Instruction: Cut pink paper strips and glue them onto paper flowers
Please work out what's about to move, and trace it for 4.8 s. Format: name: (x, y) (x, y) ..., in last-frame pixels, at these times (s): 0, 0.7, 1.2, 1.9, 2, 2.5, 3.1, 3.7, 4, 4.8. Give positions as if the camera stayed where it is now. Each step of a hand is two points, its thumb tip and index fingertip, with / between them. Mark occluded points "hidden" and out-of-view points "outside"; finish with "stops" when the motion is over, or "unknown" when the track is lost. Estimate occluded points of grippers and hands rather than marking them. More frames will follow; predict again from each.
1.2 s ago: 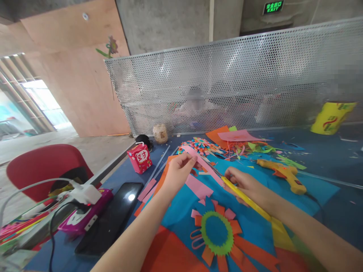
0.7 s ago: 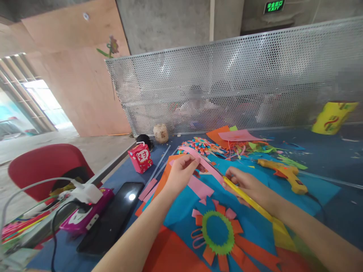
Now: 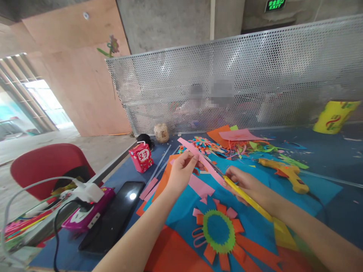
narrow pink paper strip: (201, 159) (201, 157) (200, 157) (202, 158) (202, 158) (203, 159) (201, 161) (203, 161) (205, 162) (208, 165)
left hand: (200, 155)/(199, 162) (202, 156)/(201, 165) (197, 153)/(197, 161) (201, 155)/(201, 164) (202, 156)/(201, 164) (204, 158)/(204, 168) (196, 153)/(197, 162) (201, 155)/(201, 165) (204, 157)/(202, 167) (209, 161)/(207, 170)

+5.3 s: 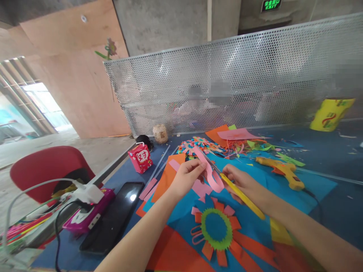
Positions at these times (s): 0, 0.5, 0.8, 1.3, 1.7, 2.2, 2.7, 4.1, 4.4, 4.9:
yellow-handled scissors: (225, 178) (225, 178) (226, 177) (232, 168) (223, 181) (220, 186) (219, 189) (223, 178) stops
narrow pink paper strip: (208, 166) (209, 168) (215, 178) (199, 165) (184, 153) (190, 148) (201, 154) (195, 160) (199, 163) (196, 169)
left hand: (209, 163)/(207, 172) (209, 163)/(210, 174) (212, 166)/(210, 176) (200, 159)/(199, 163) (183, 147)/(183, 147) (190, 147)/(192, 146) (201, 150)/(205, 151) (196, 157)/(197, 158) (200, 160)/(202, 162) (199, 161)/(199, 162)
right hand: (217, 179)/(227, 183) (217, 180)/(227, 183) (219, 178)/(228, 183) (225, 167)/(232, 172) (222, 182)/(229, 181) (220, 189)/(224, 186) (219, 193)/(223, 188) (225, 184)/(231, 179) stops

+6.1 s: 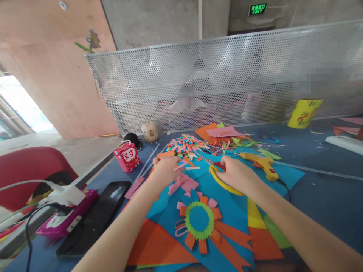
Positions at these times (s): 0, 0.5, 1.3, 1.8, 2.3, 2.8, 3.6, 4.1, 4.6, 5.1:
yellow-handled scissors: (213, 167) (220, 161) (213, 171) (214, 173) (214, 172) (214, 170) (219, 151) (210, 169) (209, 172) (209, 174)
wide pink paper strip: (188, 183) (188, 183) (188, 183) (181, 175) (182, 177) (181, 172) (200, 152) (195, 159) (181, 161) (148, 151)
left hand: (184, 169)/(182, 163) (194, 171)/(197, 161) (216, 126)/(214, 124) (172, 167)/(161, 154) (167, 167)/(164, 158) (160, 156)/(150, 136) (170, 150)/(161, 130) (171, 153)/(150, 128) (187, 165)/(188, 163) (160, 150)/(162, 155)
right hand: (214, 169)/(222, 169) (220, 161)/(228, 160) (219, 175)/(221, 168) (219, 174)/(221, 170) (219, 174)/(221, 170) (220, 174)/(221, 166) (214, 152)/(216, 153) (201, 173)/(211, 160) unknown

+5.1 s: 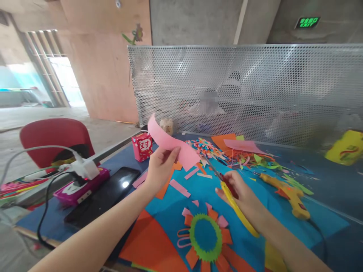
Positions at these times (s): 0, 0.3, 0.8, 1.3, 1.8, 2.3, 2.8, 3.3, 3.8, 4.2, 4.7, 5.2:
wide pink paper strip: (173, 145) (164, 140) (177, 147) (180, 150) (181, 151) (183, 154) (184, 153) (188, 157) (190, 159) (192, 161) (194, 164) (194, 164)
left hand: (179, 148)/(179, 152) (181, 149)/(180, 154) (184, 152)/(181, 156) (184, 152)/(181, 156) (185, 153)/(182, 156) (184, 152)/(182, 155) (187, 154)/(185, 157) (189, 157)/(188, 158) (191, 159)/(191, 159) (193, 161)/(191, 163) (195, 164)/(193, 166) (192, 159)/(190, 153)

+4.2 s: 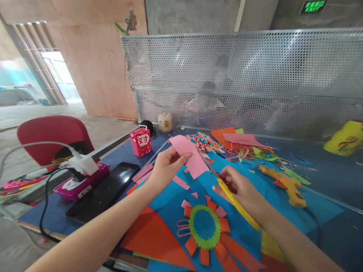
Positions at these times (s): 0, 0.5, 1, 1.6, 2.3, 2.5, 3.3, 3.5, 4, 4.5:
left hand: (191, 155)/(190, 157) (193, 158)/(191, 159) (190, 152)/(188, 147) (189, 153)/(186, 142) (190, 154)/(186, 145) (193, 156)/(188, 145) (196, 160)/(191, 148) (197, 160)/(191, 148) (200, 163)/(194, 151) (203, 168)/(197, 154)

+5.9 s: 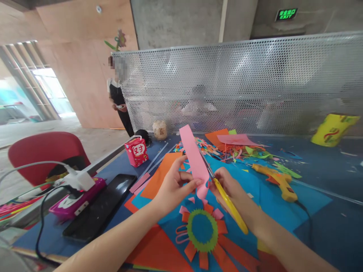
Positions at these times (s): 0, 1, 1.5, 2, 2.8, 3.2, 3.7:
yellow-handled scissors: (217, 183) (216, 181) (217, 178) (224, 172) (220, 178) (218, 179) (217, 183)
wide pink paper strip: (195, 159) (198, 166) (200, 167) (198, 172) (167, 146) (159, 139) (170, 147)
left hand: (202, 180)/(191, 159) (206, 185)/(190, 160) (207, 187)/(190, 162) (206, 185)/(187, 157) (173, 151)/(158, 135) (167, 148)/(158, 137) (170, 151)/(164, 138)
right hand: (207, 183)/(214, 185) (209, 182)/(216, 183) (210, 181)/(217, 181) (224, 162)/(227, 173) (210, 177)/(220, 178) (209, 182)/(218, 181) (209, 188)/(217, 184)

